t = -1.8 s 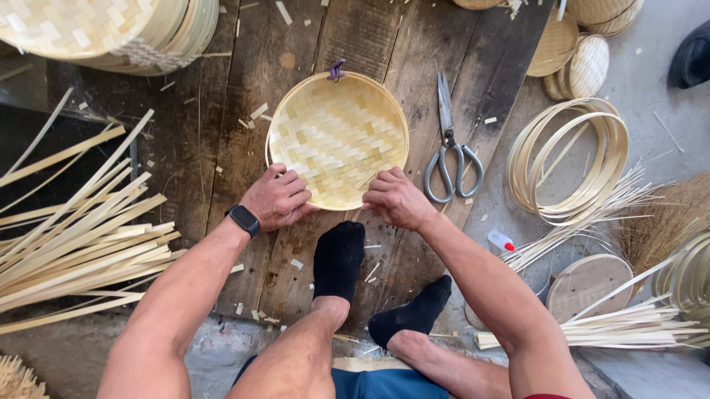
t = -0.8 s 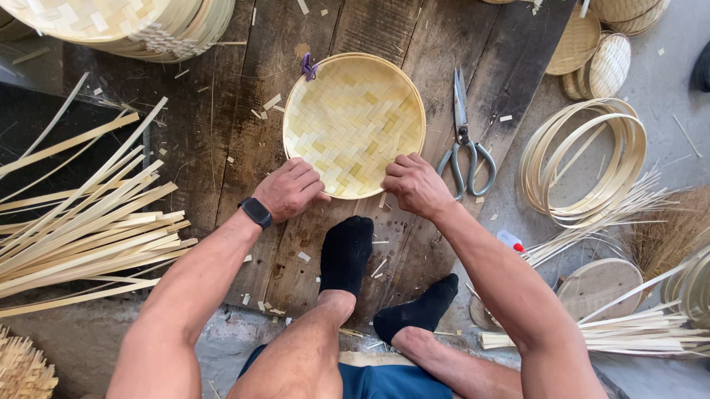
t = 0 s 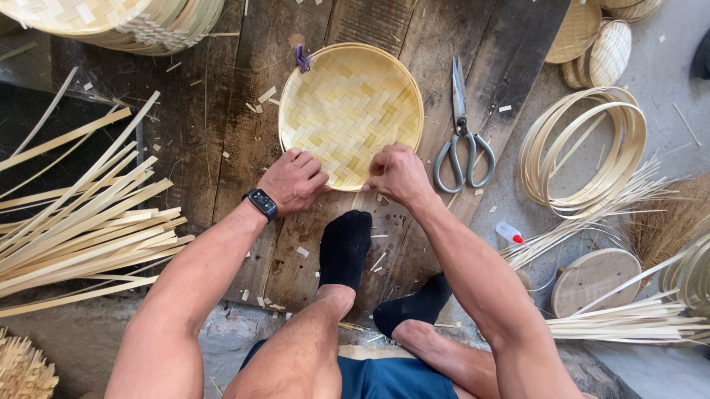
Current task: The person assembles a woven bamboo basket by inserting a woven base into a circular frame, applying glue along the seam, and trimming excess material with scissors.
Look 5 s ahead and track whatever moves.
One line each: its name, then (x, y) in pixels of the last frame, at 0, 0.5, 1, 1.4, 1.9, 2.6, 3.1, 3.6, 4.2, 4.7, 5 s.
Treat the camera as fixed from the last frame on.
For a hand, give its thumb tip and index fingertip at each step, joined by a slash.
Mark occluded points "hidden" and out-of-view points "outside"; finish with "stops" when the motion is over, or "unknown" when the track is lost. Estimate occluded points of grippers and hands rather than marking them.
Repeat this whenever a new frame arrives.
round woven bamboo basket: (351, 116) (352, 121) (350, 121) (356, 123) (350, 123) (352, 126) (350, 121) (351, 118) (361, 126) (363, 129) (359, 120)
small purple clip: (302, 59) (287, 79) (287, 83) (287, 83) (287, 83) (281, 96) (280, 95) (282, 95) (291, 97) (300, 86) (299, 68)
left hand: (327, 187)/(319, 181) (331, 193)/(314, 182) (336, 194)/(316, 185) (339, 194)/(318, 187) (341, 194)/(320, 188) (349, 198)/(329, 192) (348, 195)/(330, 187) (347, 192)/(330, 189) (337, 194)/(324, 183) (340, 195)/(322, 186) (343, 192)/(325, 183)
right hand: (365, 190)/(375, 178) (370, 174)/(377, 160) (343, 42)/(373, 42) (308, 66)/(327, 51) (368, 52)/(389, 54) (416, 104)/(428, 108) (379, 191)/(379, 183) (372, 190)/(379, 179) (370, 189)/(368, 173) (305, 86)/(308, 85) (320, 115)/(322, 74)

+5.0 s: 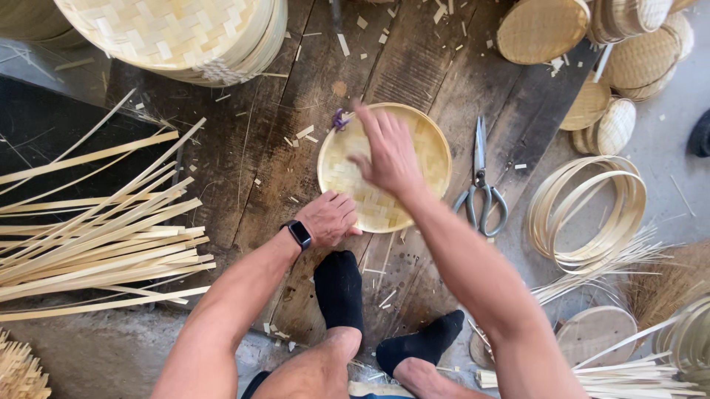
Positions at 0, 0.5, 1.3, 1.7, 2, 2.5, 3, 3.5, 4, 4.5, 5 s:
round woven bamboo basket: (384, 167) (377, 157) (377, 154) (377, 157) (379, 155) (375, 153) (379, 151) (381, 153) (379, 150) stops
small purple clip: (339, 120) (321, 124) (320, 122) (320, 126) (322, 124) (312, 131) (312, 144) (314, 144) (312, 145) stops
left hand: (363, 232)/(346, 222) (353, 223)/(349, 216) (354, 222)/(350, 218) (356, 222)/(350, 216) (356, 226)/(347, 216) (340, 213)/(343, 211) (355, 220)/(351, 214) (352, 215)/(348, 210) (358, 221)/(349, 214) (359, 218)/(353, 213) (354, 221)/(345, 214)
right hand: (352, 161)/(360, 127) (370, 227)/(371, 218) (387, 224)/(380, 218) (383, 224)/(385, 211) (387, 228)/(380, 220) (382, 235)/(378, 223) (372, 227)/(377, 220) (371, 221)/(377, 219) (388, 225)/(381, 218) (386, 218)/(381, 214) (378, 220)/(390, 210)

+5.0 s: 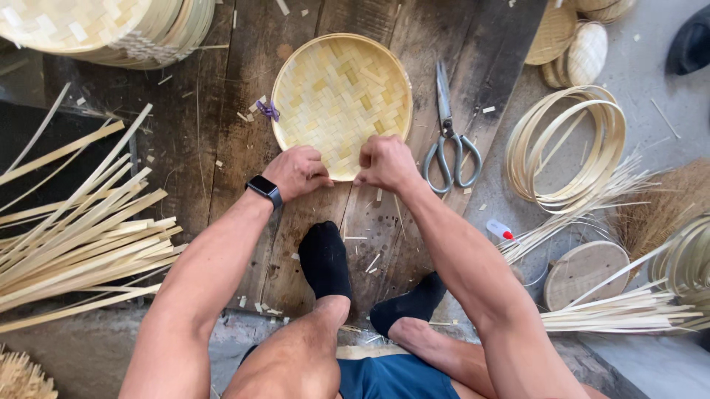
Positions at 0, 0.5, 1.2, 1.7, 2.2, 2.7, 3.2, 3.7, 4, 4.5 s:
small purple clip: (268, 110) (268, 112) (270, 137) (270, 137) (271, 136) (271, 135) (270, 138) stops
left hand: (330, 184)/(320, 178) (307, 174)/(307, 169) (325, 182)/(326, 173) (323, 182)/(323, 179) (324, 179)/(323, 178) (325, 182)/(324, 180) (320, 178)/(326, 178) (322, 185)/(319, 176) stops
right hand: (354, 181)/(366, 169) (339, 186)/(338, 179) (340, 184)/(343, 178) (339, 183)/(344, 177) (351, 184)/(342, 177) (353, 181)/(345, 177) (357, 185)/(344, 177) (348, 187)/(340, 180) (334, 183)/(338, 176) (347, 186)/(349, 179)

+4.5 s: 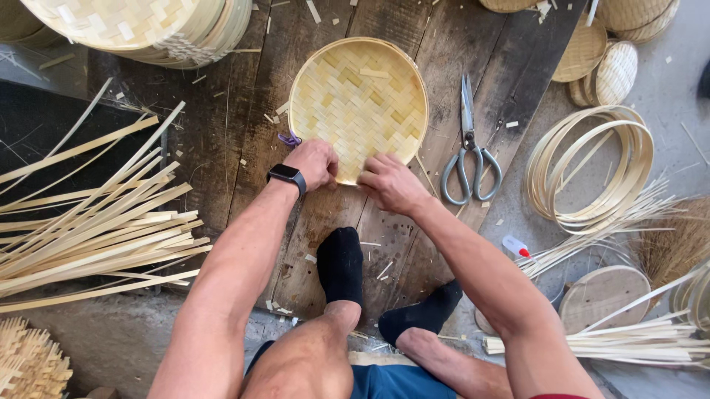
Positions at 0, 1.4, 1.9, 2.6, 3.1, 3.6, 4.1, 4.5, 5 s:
round woven bamboo basket: (358, 111) (351, 113) (360, 110) (395, 195) (341, 126) (343, 161) (344, 165) (354, 178) (353, 172)
small purple clip: (291, 140) (285, 141) (284, 129) (295, 178) (267, 134) (285, 123) (283, 130) (287, 130) (292, 130)
left hand: (331, 186)/(330, 174) (357, 191)/(344, 179) (354, 189)/(349, 177) (376, 257)/(366, 241) (284, 168)/(261, 160) (279, 165)/(275, 160) (281, 153)/(261, 136) (373, 131)/(375, 118) (386, 108)/(381, 93)
right hand: (360, 187)/(363, 181) (375, 181)/(381, 170) (385, 184)/(386, 177) (416, 248)/(435, 242) (403, 168)/(411, 167) (400, 165)/(412, 167) (403, 168)/(413, 169) (410, 162)/(412, 146) (409, 142)/(415, 136)

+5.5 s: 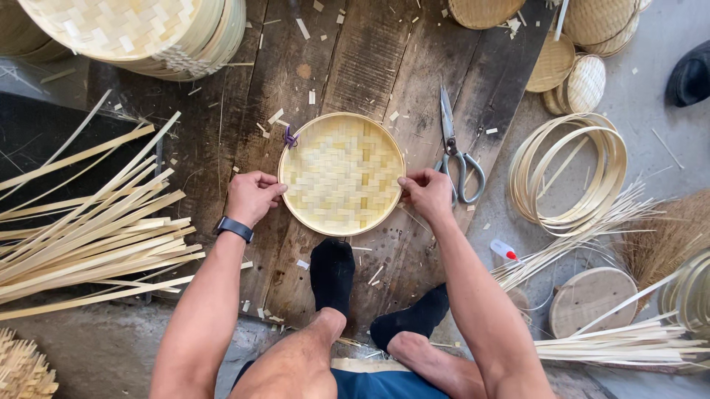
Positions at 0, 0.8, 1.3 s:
round woven bamboo basket: (342, 174) (345, 201) (351, 196)
small purple clip: (290, 136) (325, 163) (441, 177)
left hand: (284, 186)/(281, 182) (297, 191)/(299, 163) (316, 212)/(325, 183)
right hand: (401, 179)/(404, 180) (335, 181)/(324, 146) (447, 172)/(450, 161)

